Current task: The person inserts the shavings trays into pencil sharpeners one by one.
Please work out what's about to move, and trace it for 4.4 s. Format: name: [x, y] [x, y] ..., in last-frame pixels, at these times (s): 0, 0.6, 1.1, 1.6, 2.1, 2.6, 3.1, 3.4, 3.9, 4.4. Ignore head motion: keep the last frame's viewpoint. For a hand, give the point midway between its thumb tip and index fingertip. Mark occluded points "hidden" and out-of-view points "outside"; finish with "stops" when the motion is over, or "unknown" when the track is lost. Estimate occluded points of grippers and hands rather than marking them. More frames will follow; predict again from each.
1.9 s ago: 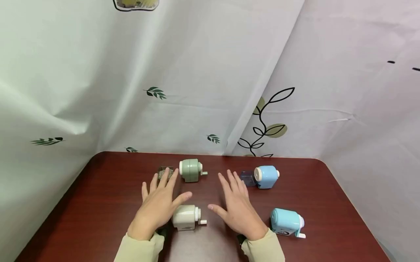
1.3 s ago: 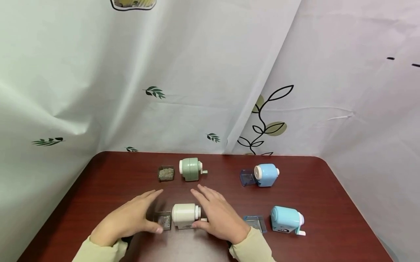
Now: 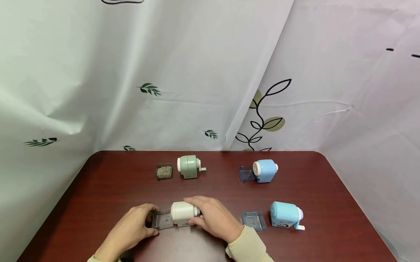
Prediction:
clear grey shavings tray: [163, 220] [169, 219] [172, 220] [174, 220] [176, 222] [178, 223] hidden hidden hidden hidden
left hand: [155, 225] [163, 223] [167, 222] [168, 221] [171, 223] [172, 223] [174, 222] stops

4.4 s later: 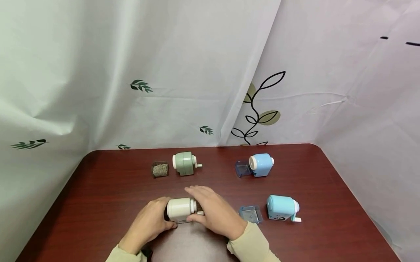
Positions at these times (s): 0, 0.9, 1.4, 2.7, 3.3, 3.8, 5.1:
clear light blue shavings tray: [251, 214] [251, 214] [250, 215] [257, 211] [260, 211] [260, 210] [265, 210]
left hand: [171, 218] [222, 208] [242, 216] [250, 216] [252, 217] [253, 217] [262, 216]
right hand: [182, 206] [264, 196] [270, 204] [273, 212] stops

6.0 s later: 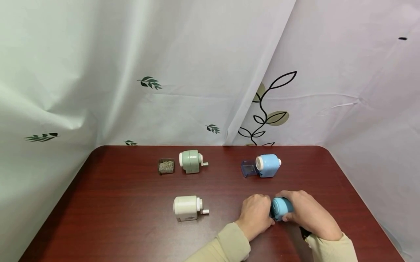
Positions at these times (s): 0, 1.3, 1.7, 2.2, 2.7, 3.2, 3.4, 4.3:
left hand: [270, 217] [274, 216] [275, 215] [268, 214] [218, 183] [161, 152] [158, 158] [158, 167]
right hand: [279, 214] [278, 214] [278, 214] [280, 212] [270, 199] [236, 185] [225, 178] [180, 156]

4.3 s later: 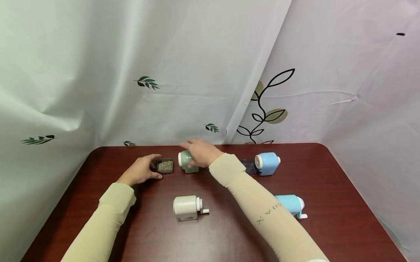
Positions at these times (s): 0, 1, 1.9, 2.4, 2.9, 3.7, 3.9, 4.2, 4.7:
smoky tray filled with shavings: [165, 166] [169, 166] [173, 166] [175, 166] [178, 167] [180, 167] stops
left hand: [157, 167] [160, 167] [166, 168] [168, 168] [170, 168] [175, 167] [177, 167] stops

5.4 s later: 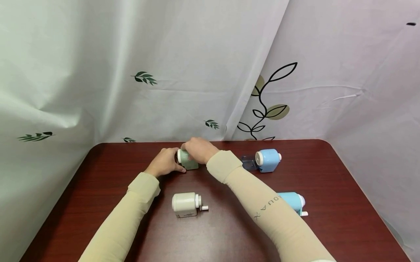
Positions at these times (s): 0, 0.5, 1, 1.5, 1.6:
left hand: [181, 165] [181, 165] [181, 165] [183, 154] [184, 152]
right hand: [181, 158] [181, 157] [182, 157] [199, 139] [204, 138]

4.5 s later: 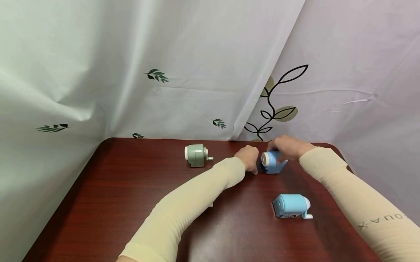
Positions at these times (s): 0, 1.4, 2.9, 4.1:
left hand: [255, 168] [262, 168] [266, 164] [267, 164]

